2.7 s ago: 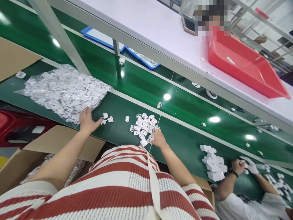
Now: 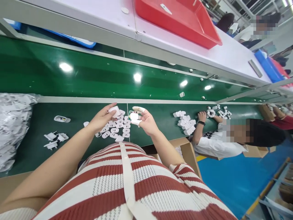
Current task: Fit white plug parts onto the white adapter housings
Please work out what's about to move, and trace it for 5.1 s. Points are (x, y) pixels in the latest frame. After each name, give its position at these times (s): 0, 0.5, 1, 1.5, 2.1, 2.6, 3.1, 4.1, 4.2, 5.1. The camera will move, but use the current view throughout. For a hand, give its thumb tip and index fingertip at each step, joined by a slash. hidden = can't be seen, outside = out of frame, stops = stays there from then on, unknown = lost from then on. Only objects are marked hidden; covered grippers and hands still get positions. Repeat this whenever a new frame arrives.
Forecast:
white adapter housing: hidden (108, 128) (112, 132) (110, 140) (109, 142) (108, 135) (112, 136) (114, 136) (115, 137) (128, 179)
circuit board with white cap: (134, 116) (123, 131) (130, 138) (131, 154) (149, 154) (140, 150) (141, 146) (139, 154) (137, 155) outside
right hand: (131, 123)/(132, 109) (122, 138)/(122, 119) (129, 144)/(132, 124) (129, 151)/(126, 137) (133, 149)/(128, 139) (123, 153)/(132, 120) (121, 146)/(119, 126) (110, 155)/(117, 123) (110, 155)/(115, 125) (139, 192)/(131, 190)

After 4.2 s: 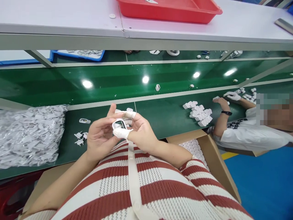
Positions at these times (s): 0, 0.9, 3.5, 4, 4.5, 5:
white adapter housing: (119, 127) (139, 178) hidden hidden hidden hidden
circuit board with white cap: (120, 126) (140, 178) hidden hidden hidden hidden
clear bag of white plug parts: (31, 136) (31, 136) outside outside outside outside
left hand: (124, 136)/(115, 123) (138, 188)/(145, 164) outside outside outside outside
right hand: (111, 138)/(116, 115) (141, 171)/(133, 169) (58, 134)/(66, 128) (62, 146)/(65, 139) (48, 150)/(50, 144) (64, 137)/(66, 134)

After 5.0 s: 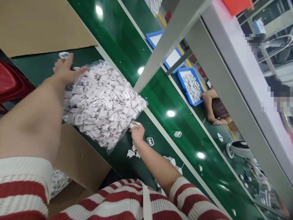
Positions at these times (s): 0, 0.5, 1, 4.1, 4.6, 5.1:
clear bag of white plug parts: (104, 104) (113, 104) (126, 107) (145, 110) (166, 144) (166, 144)
white adapter housing: (178, 134) (178, 134) (178, 134) (178, 134) (166, 97) (163, 132)
left hand: (86, 68)/(68, 58) (129, 125)/(130, 119) (130, 121)/(129, 121) (133, 116)/(130, 120) (154, 103)/(154, 95) unknown
right hand: (132, 126)/(133, 122) (131, 126)/(131, 123) (133, 128)/(133, 127) (127, 119)/(129, 112) (139, 140)/(135, 137) (161, 141)/(160, 135)

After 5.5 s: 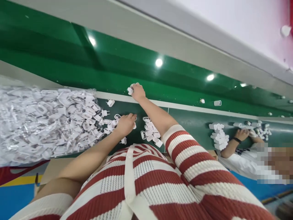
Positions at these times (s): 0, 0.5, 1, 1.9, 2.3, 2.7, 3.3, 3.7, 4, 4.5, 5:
white adapter housing: (134, 125) (129, 120) stops
white adapter housing: hidden (147, 117) (154, 108) (160, 139) (171, 150) (180, 163) (192, 171) (196, 177) (184, 162) (188, 168) (204, 180)
circuit board with white cap: (131, 90) (187, 136) (219, 156) (252, 201) hidden hidden hidden hidden hidden hidden hidden
left hand: (133, 122)/(136, 116) (148, 118)/(150, 110) (153, 107)/(152, 107) (166, 148)/(163, 131) (177, 157)/(180, 142) (179, 166)/(194, 157) (187, 172)/(207, 166) (192, 176)/(216, 165) (181, 164)/(206, 164) (187, 172)/(202, 161) (197, 180)/(222, 173)
right hand: (132, 93)/(131, 88) (176, 129)/(175, 122) (182, 136)/(177, 125) (179, 152)/(179, 134) (182, 159)/(187, 146) (190, 173)/(205, 166) (196, 177)/(218, 177) (200, 177)/(215, 168) (198, 175)/(212, 165) (197, 181)/(218, 175) (196, 180)/(208, 174)

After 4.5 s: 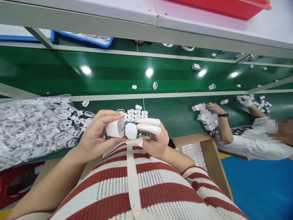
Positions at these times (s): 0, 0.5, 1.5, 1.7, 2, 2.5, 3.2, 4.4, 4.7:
white adapter housing: (114, 128) (117, 130) (124, 126) (122, 122) (120, 124) (121, 125) (120, 130) (150, 117) (151, 115)
circuit board with white cap: (131, 131) (129, 131) (132, 126) hidden hidden hidden (122, 129) hidden hidden
left hand: (125, 137)/(123, 118) (125, 139)/(130, 119) (129, 128)/(132, 115) (127, 124)/(128, 113) (128, 126)/(125, 113) (130, 129)/(126, 119) (133, 140)/(123, 120) unknown
right hand: (130, 142)/(138, 127) (129, 141)/(131, 128) (127, 138)/(132, 116) (118, 139)/(125, 115) (120, 132)/(123, 112) (122, 128)/(122, 108) (122, 132)/(116, 118) (151, 114)/(153, 110) (122, 108)/(124, 106)

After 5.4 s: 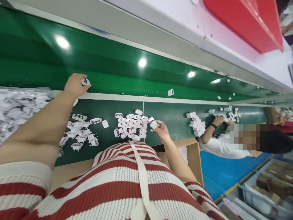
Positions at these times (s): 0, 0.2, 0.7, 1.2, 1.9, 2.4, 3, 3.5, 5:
circuit board with white cap: (153, 125) (157, 131) (150, 128) (153, 127) (152, 136) (158, 147) (169, 174) (166, 171) (145, 160)
white adapter housing: (85, 81) (115, 109) (133, 124) (150, 138) (166, 184) (193, 214) (184, 203) (189, 199) (192, 186)
left hand: (98, 85)/(95, 82) (110, 106)/(106, 102) (127, 119)/(128, 110) (132, 120)/(130, 119) (138, 138)/(126, 127) (138, 155)/(138, 136) (140, 168)/(159, 156) (144, 169)/(168, 159) (145, 172)/(159, 154)
right hand: (151, 126)/(153, 122) (154, 131)/(155, 127) (148, 132)/(149, 123) (152, 135)/(151, 122) (150, 147)/(152, 128) (156, 159)/(163, 142) (164, 177)/(182, 170) (161, 176)/(173, 166) (152, 164)/(148, 152)

